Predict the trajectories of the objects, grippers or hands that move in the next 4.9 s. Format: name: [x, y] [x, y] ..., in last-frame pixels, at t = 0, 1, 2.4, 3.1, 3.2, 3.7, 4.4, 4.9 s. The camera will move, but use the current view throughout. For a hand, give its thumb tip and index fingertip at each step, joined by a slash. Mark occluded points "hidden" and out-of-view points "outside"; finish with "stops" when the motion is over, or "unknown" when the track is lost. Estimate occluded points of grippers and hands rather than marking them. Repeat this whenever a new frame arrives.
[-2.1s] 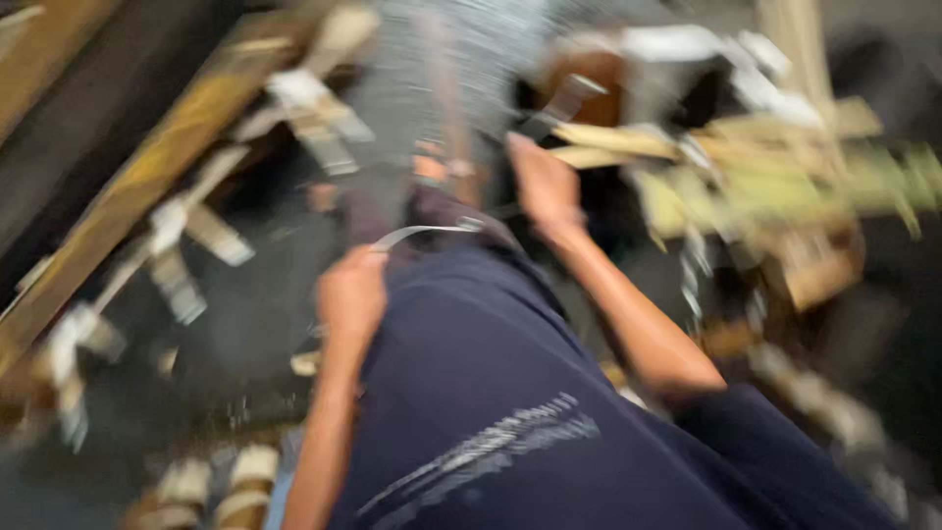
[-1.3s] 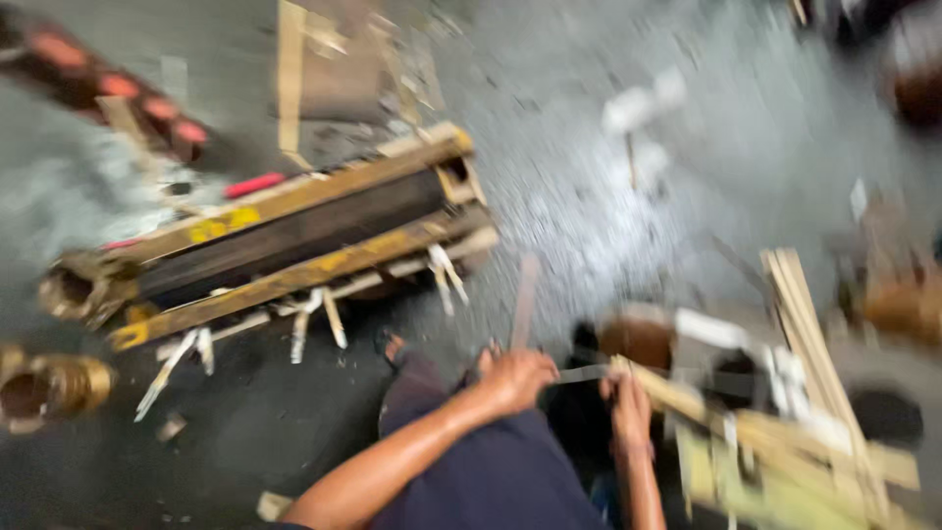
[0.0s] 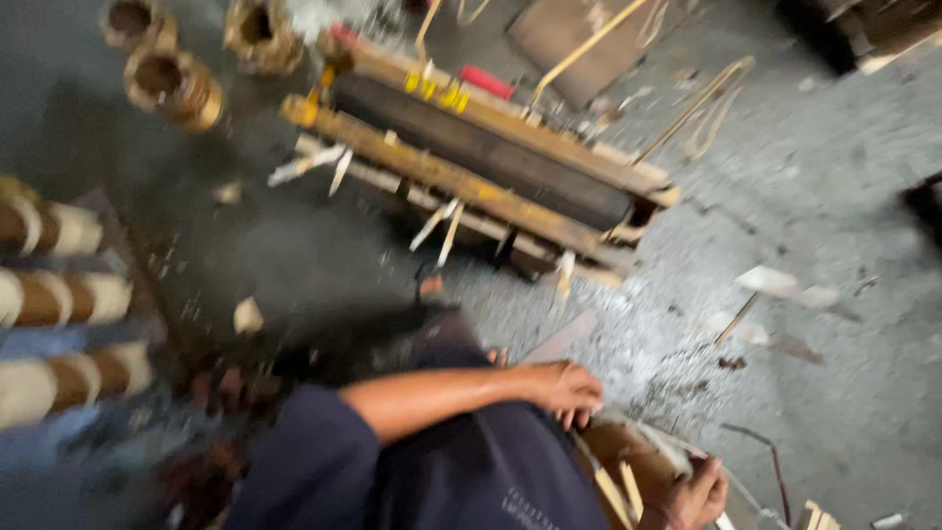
thin silver wire: [648, 433] [618, 416] [609, 415] [587, 405] [583, 399] [821, 282] [902, 181] [841, 241]
left hand: [599, 405]/[590, 415] [574, 400]/[580, 396] [558, 387]/[557, 391] [527, 387]/[528, 390] [532, 388]/[533, 394] [523, 357]/[524, 352] [420, 314]/[419, 312] [442, 316]/[439, 314]
right hand: [722, 457]/[701, 451] [685, 437]/[676, 434] [668, 454]/[664, 455] [647, 430]/[642, 431] [638, 423]/[638, 419] [779, 324]/[757, 316] [847, 210]/[820, 207] [855, 217]/[824, 217]

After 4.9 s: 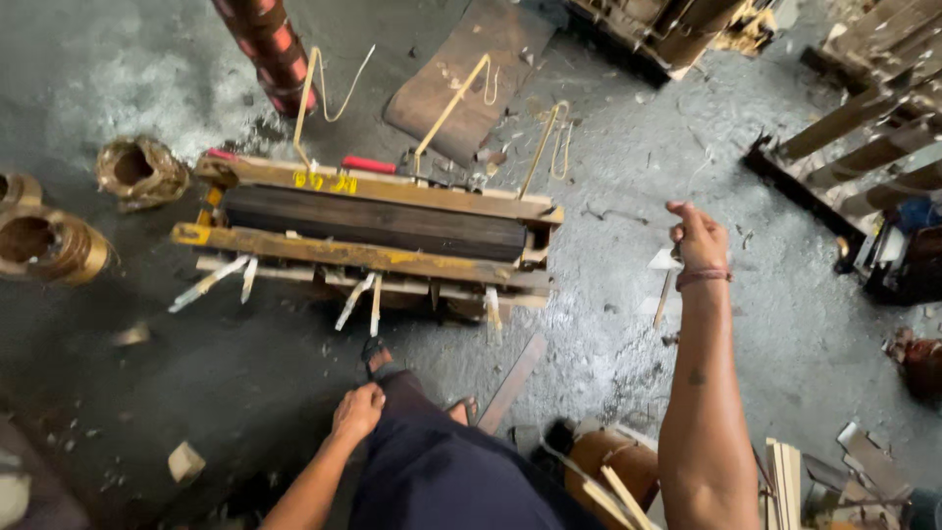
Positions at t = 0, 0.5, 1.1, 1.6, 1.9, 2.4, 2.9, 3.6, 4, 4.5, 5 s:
thin silver wire: [687, 220] [671, 269] hidden hidden hidden [607, 435] [582, 439] [519, 456] [306, 405] [471, 385] [479, 384]
left hand: [385, 393]/[381, 392] [387, 410]/[383, 409] [386, 413]/[382, 410] [396, 402]/[392, 399] [367, 358]/[370, 362] [345, 317]/[344, 314] [355, 313]/[345, 318] [267, 472]/[260, 471] [236, 462]/[236, 462] [229, 474]/[229, 474] [256, 436]/[256, 434]
right hand: [688, 199]/[668, 205] [665, 307]/[652, 311] [599, 365]/[589, 370] [610, 362]/[598, 367] [615, 371]/[599, 373] [621, 403]/[607, 401] [597, 409]/[583, 408] [514, 461]/[509, 466] [376, 454]/[380, 461] [499, 422]/[502, 428] [466, 404]/[465, 405]

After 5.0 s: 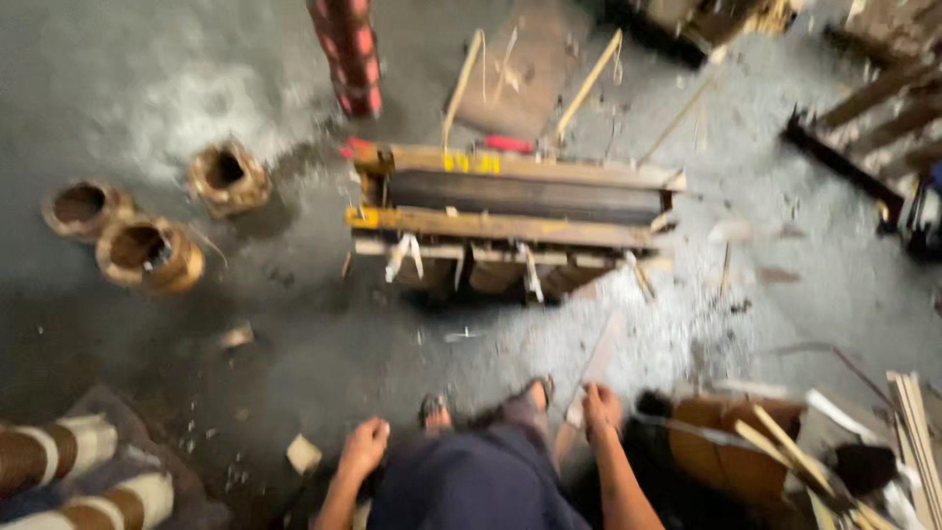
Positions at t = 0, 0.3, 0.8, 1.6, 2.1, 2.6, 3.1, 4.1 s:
thin silver wire: [595, 353] [597, 345] hidden hidden [383, 296] hidden hidden hidden
left hand: [392, 417]/[387, 417] [387, 429]/[381, 430] [393, 430]/[387, 429] [405, 407]/[397, 417] [445, 379]/[435, 362] [582, 353]/[593, 338] [459, 398]/[452, 390] [397, 353]/[395, 351]
right hand: [587, 372]/[581, 375] [572, 363]/[579, 370] [528, 365]/[522, 371] [496, 378]/[501, 379] [482, 421]/[480, 422] [837, 476]/[833, 469] outside [623, 325]/[630, 330]

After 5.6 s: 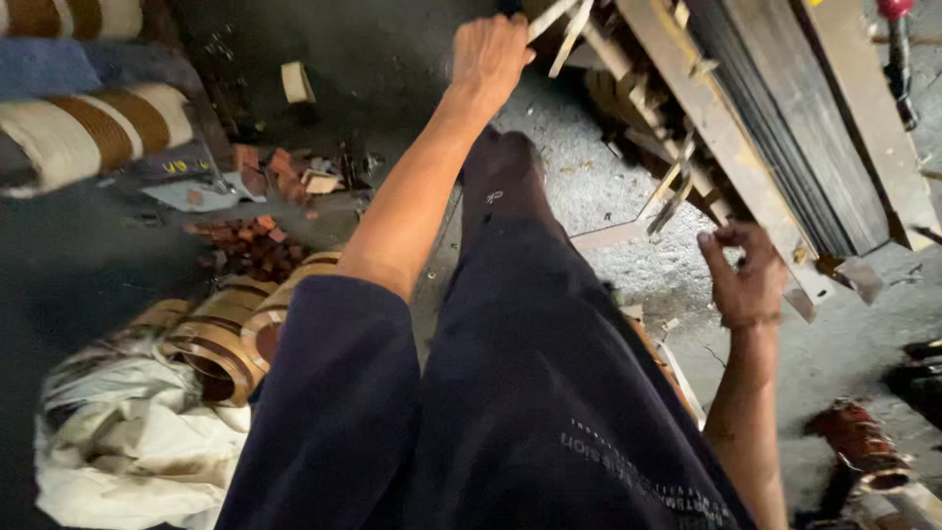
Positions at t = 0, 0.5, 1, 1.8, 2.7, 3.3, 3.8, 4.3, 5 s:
right hand: [704, 238]/[719, 238] [702, 267]/[723, 260] [661, 246]/[685, 240] [745, 233]/[768, 245] [606, 146]/[612, 178] [595, 118]/[603, 131] [723, 298]/[695, 291] [659, 208]/[642, 226] [611, 230]/[625, 247]

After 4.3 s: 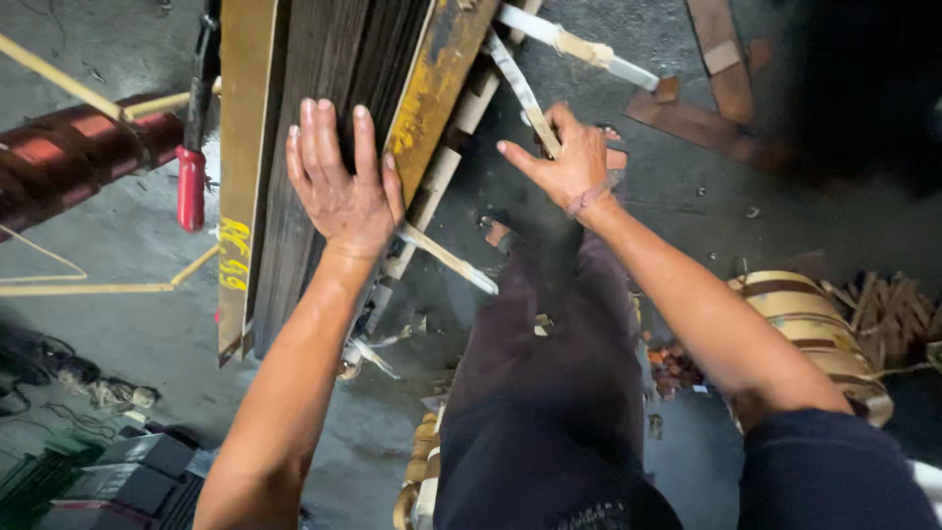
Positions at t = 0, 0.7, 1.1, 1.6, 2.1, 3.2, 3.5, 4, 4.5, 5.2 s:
red-handled pliers: [218, 315] [218, 315] [218, 315] [218, 315] [218, 315] [218, 315] [218, 315] [190, 308] [221, 448] [407, 469]
left hand: [385, 153]/[360, 107] [394, 137]/[372, 79] [462, 203]/[447, 182] [484, 383]/[482, 377] [428, 347]/[439, 337] [261, 304]/[244, 297] [277, 275]/[257, 254] [251, 288]/[238, 281] [317, 393]/[317, 388] [468, 401]/[460, 378]
right hand: [503, 145]/[542, 134] [563, 161]/[601, 100] [774, 185]/[812, 182] [580, 158]/[598, 134] [650, 174]/[676, 147] [611, 251]/[635, 228] [625, 281]/[658, 261] [590, 257]/[620, 236] [490, 246]/[505, 215] [397, 355]/[426, 359]

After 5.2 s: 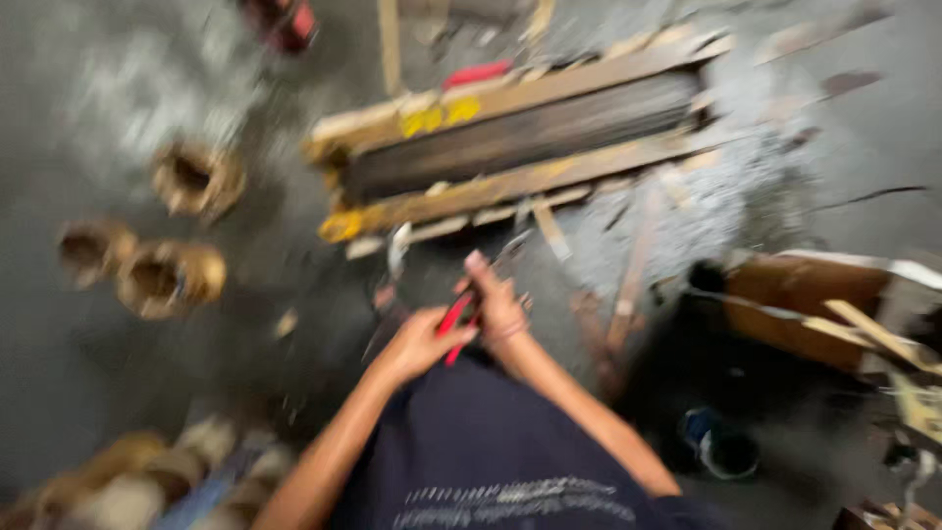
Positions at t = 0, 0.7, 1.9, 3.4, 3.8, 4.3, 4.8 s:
red-handled pliers: [465, 306] [360, 323] [358, 274] [364, 268] [367, 254] stops
left hand: [469, 330]/[458, 321] [378, 365]/[375, 367] [357, 331]/[351, 337] [401, 330]/[400, 292] [389, 310]/[384, 274] [383, 310]/[371, 277] [373, 315]/[366, 280]
right hand: [472, 258]/[464, 284] [395, 311]/[401, 313] [384, 291]/[385, 303] [383, 274]/[382, 265] [391, 266]/[386, 263] [393, 262]/[383, 268] [388, 275]/[372, 275]

